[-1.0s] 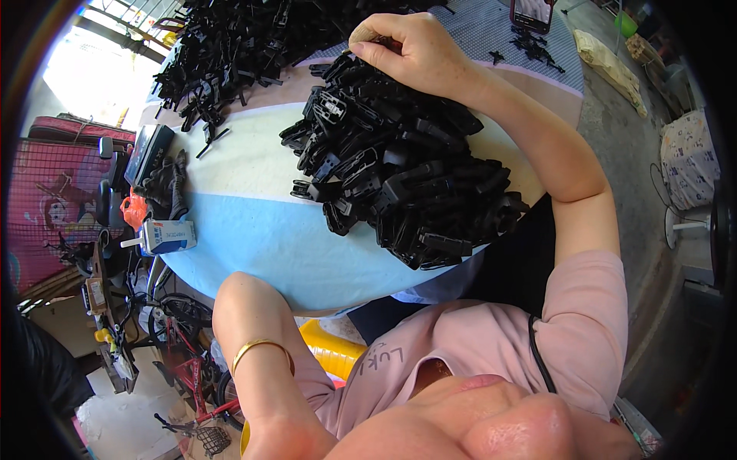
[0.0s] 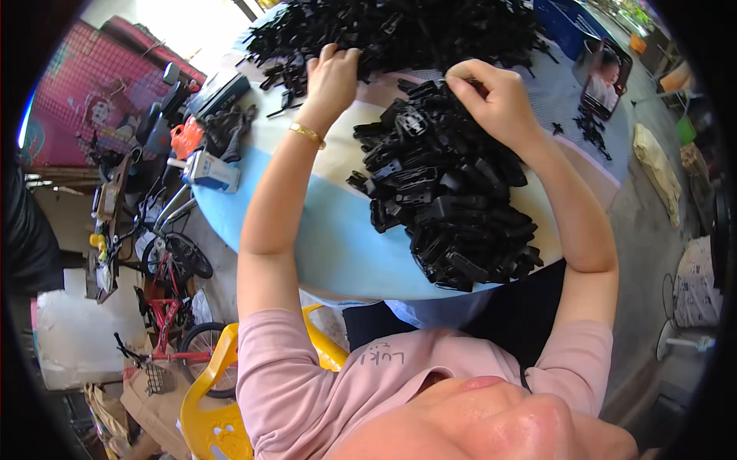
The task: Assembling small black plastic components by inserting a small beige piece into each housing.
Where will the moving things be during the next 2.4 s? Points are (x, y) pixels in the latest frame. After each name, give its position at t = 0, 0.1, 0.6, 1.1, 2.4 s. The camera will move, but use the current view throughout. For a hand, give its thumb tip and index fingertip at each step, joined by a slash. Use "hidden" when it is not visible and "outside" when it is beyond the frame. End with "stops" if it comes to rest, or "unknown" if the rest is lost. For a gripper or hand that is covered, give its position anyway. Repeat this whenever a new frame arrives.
small black plastic housing: hidden hidden (439, 54) (441, 51) (438, 77)
left hand: (350, 77)/(357, 51) (351, 75)/(352, 56) (424, 69)/(427, 57) (431, 74)/(431, 64) (447, 89)/(442, 69)
right hand: (455, 79)/(454, 75) (453, 81)/(452, 76) (452, 67)/(450, 50) (463, 66)/(454, 48) (459, 79)/(452, 81)

